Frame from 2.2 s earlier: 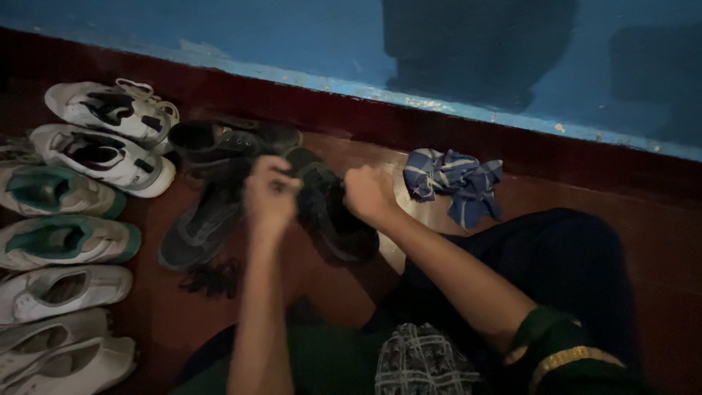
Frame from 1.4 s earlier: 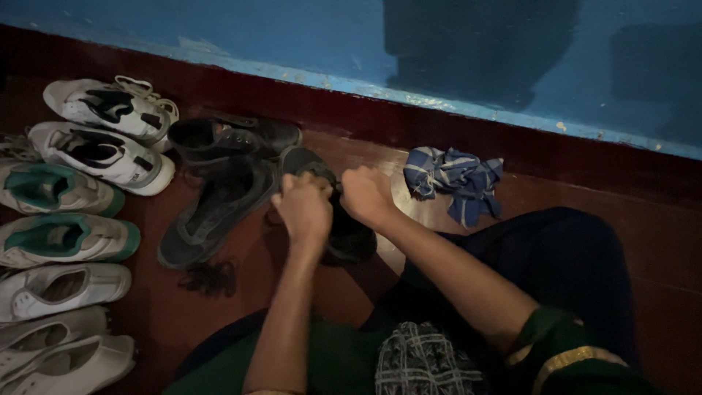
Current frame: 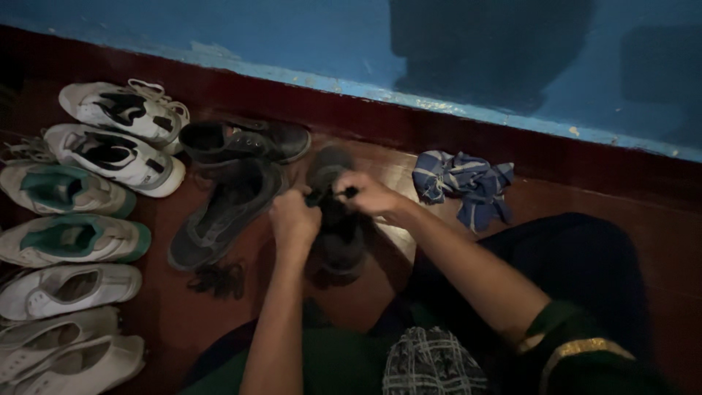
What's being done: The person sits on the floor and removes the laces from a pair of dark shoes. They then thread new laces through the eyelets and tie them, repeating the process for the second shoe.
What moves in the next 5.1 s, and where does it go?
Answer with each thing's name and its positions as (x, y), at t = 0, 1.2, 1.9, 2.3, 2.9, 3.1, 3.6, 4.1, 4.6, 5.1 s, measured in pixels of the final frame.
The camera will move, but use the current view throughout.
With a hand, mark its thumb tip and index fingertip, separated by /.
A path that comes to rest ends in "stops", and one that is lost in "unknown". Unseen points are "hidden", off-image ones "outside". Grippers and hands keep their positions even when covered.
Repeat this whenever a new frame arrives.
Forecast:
dark grey sneaker: (336, 213) (337, 201) (334, 202) (336, 199) (337, 198) (336, 200) (339, 203) stops
black shoelace: (342, 194) (366, 179) (341, 179) (358, 176) (378, 147) (364, 167) (340, 171) (338, 172) (346, 177) (390, 180)
left hand: (310, 209)/(309, 192) (317, 199)/(312, 189) (317, 197)/(313, 190) (322, 198)/(314, 189) (316, 195)/(308, 183) (324, 199)/(309, 170) (327, 191)/(330, 174) (317, 199)/(326, 192) (310, 198)/(311, 193) (316, 204)/(321, 185)
right hand: (342, 205)/(339, 203) (388, 172)/(384, 173) (357, 183)/(354, 176) (384, 182)/(375, 155) (419, 86)/(413, 99) (393, 156)/(394, 137) (346, 184)/(354, 177) (354, 185)/(347, 177) (349, 183)/(356, 178) (342, 179)/(335, 173)

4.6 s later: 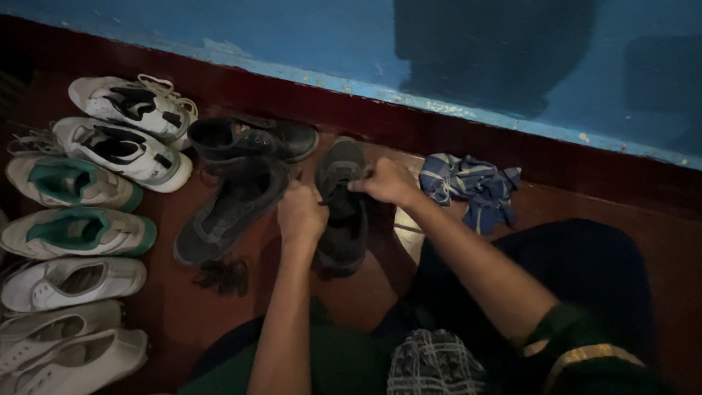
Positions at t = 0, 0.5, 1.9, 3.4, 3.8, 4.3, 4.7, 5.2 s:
black shoelace: (351, 180) (395, 185) (385, 206) (375, 217) (387, 192) (383, 216) (367, 196) (373, 170)
left hand: (316, 201)/(317, 196) (322, 206)/(327, 188) (318, 191)/(300, 208) (323, 197)/(318, 188) (320, 195)/(322, 185) (324, 200)/(325, 189) (319, 200)/(321, 186) (329, 208)/(338, 180)
right hand: (354, 186)/(362, 182) (347, 182)/(341, 176) (353, 168)/(354, 176) (325, 178)/(325, 177) (376, 133)/(371, 143) (345, 184)/(340, 183) (390, 134)/(385, 138) (353, 196)/(358, 181)

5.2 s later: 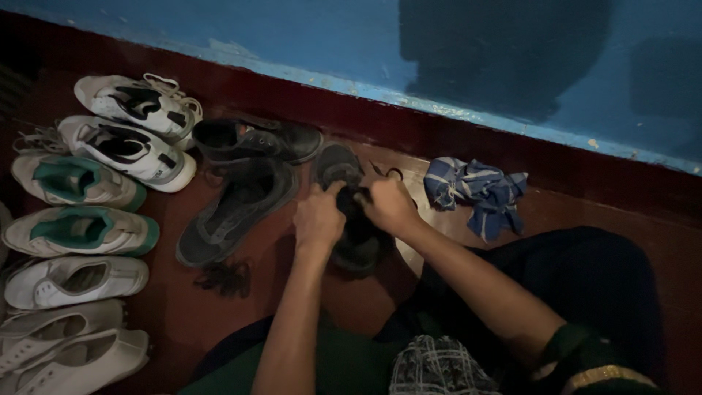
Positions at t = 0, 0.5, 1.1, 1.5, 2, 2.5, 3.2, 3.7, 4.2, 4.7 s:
dark grey sneaker: (349, 211) (351, 213) (334, 221) (335, 219) (342, 220) (342, 218) (337, 211) (334, 202) (338, 195) (333, 188)
black shoelace: (380, 173) (378, 176) (343, 175) (348, 173) (364, 173) (376, 173) (379, 173) (387, 169) (393, 165) (384, 182)
left hand: (334, 211)/(343, 182) (342, 203)/(351, 179) (248, 173)/(259, 170) (285, 190)/(254, 183) (327, 220)/(322, 208) (319, 216)/(321, 204) (328, 203)/(314, 201) (350, 215)/(338, 198) (345, 207)/(328, 194) (340, 198)/(317, 185)
right hand: (359, 199)/(364, 184) (368, 202)/(352, 180) (359, 211)/(343, 185) (349, 187)/(347, 191) (347, 207)/(353, 205) (352, 191)/(349, 198) (352, 202)/(348, 184) (340, 192)/(341, 182) (358, 199)/(355, 195) (399, 193)/(392, 190)

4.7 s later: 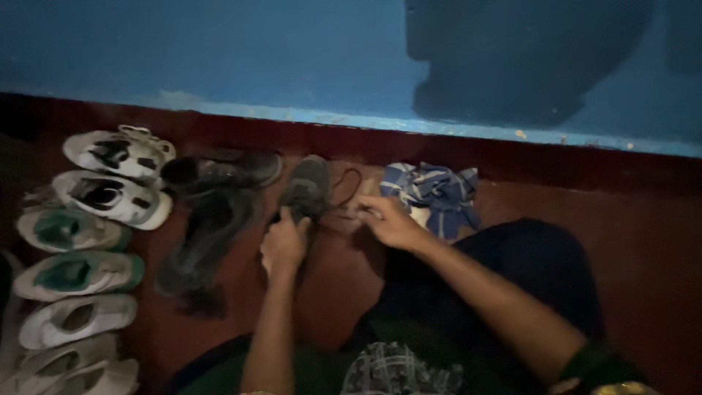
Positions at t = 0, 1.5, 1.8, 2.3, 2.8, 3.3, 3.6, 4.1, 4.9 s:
dark grey sneaker: (299, 211) (295, 221) (290, 226) (297, 228) (308, 229) (324, 231) (331, 233) (315, 234) (310, 225)
black shoelace: (338, 202) (336, 216) (335, 195) (349, 197) (359, 191) (330, 214) (325, 210) (310, 222) (329, 235)
left hand: (306, 219)/(285, 209) (306, 230)/(290, 221) (282, 224)/(280, 215) (279, 240)/(278, 217) (284, 236)/(289, 212) (299, 232)/(309, 209) (307, 226)/(312, 210) (289, 229)/(293, 215) (286, 229)/(286, 217)
right hand: (352, 211)/(346, 209) (365, 221)/(361, 198) (310, 228)/(307, 220) (314, 217)/(316, 215) (308, 219)/(311, 208) (335, 206)/(339, 214) (327, 216)/(327, 222) (325, 229)/(320, 240) (337, 236)/(344, 247)

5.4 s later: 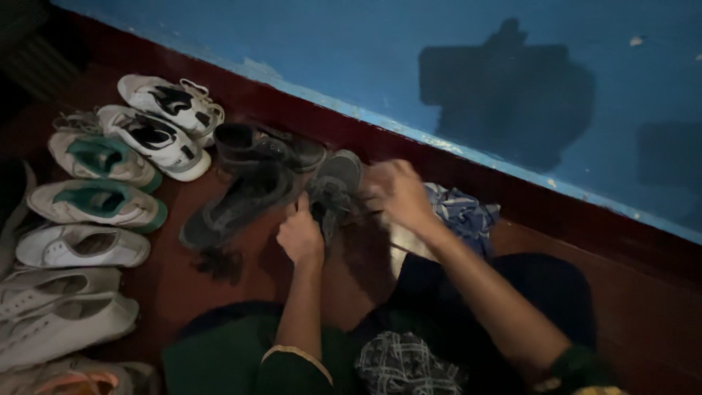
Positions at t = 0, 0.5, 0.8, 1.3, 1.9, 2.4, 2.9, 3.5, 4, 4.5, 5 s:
dark grey sneaker: (329, 201) (326, 198) (324, 191) (327, 198) (343, 217) (347, 222) (342, 224) (348, 230) (343, 228) (346, 228) (358, 222)
black shoelace: (356, 203) (369, 203) (355, 207) (352, 200) (363, 190) (364, 197) (317, 207) (347, 201) (277, 235) (288, 230) (272, 249)
left hand: (308, 221)/(302, 193) (307, 212)/(300, 199) (293, 215)/(278, 201) (314, 212)/(304, 184) (322, 211)/(319, 194) (341, 211)/(341, 190) (263, 203)/(269, 197) (335, 208)/(349, 189) (311, 200)/(301, 193) (233, 195)/(192, 182) (323, 181)/(320, 166)
right hand: (374, 191)/(372, 176) (327, 213)/(320, 204) (276, 252)/(275, 248) (347, 212)/(355, 208) (361, 205)/(359, 193) (361, 212)/(357, 198) (367, 222)/(361, 203) (364, 228)/(337, 205) (366, 233)/(358, 194) (374, 228)/(377, 224) (384, 218)/(383, 207)

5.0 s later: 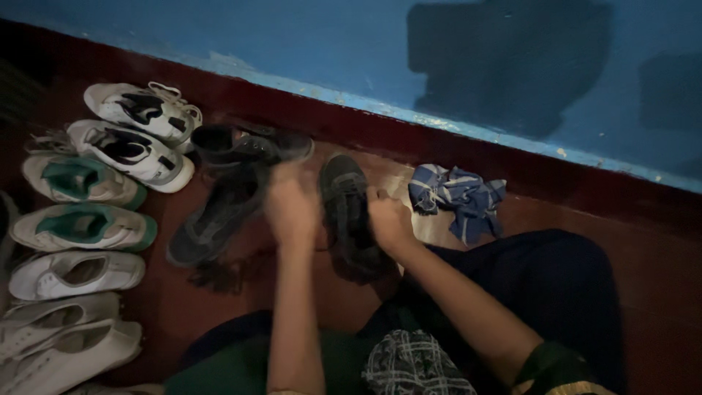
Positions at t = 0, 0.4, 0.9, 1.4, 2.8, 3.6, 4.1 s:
dark grey sneaker: (350, 216) (358, 215) (352, 217) (353, 212) (329, 231) (378, 221) (321, 214)
black shoelace: (258, 258) (288, 234) (286, 232) (283, 231) (277, 281) (300, 295) (251, 273)
left hand: (305, 179)/(301, 163) (355, 193)/(358, 184) (341, 187)/(341, 182) (342, 193)/(341, 196) (259, 201)/(241, 195) (142, 226)/(137, 221) (313, 215)/(288, 195)
right hand: (378, 209)/(375, 198) (372, 205)/(370, 194) (370, 216)/(368, 196) (375, 212)/(372, 194) (358, 221)/(344, 205) (403, 206)/(393, 188) (345, 213)/(344, 198)

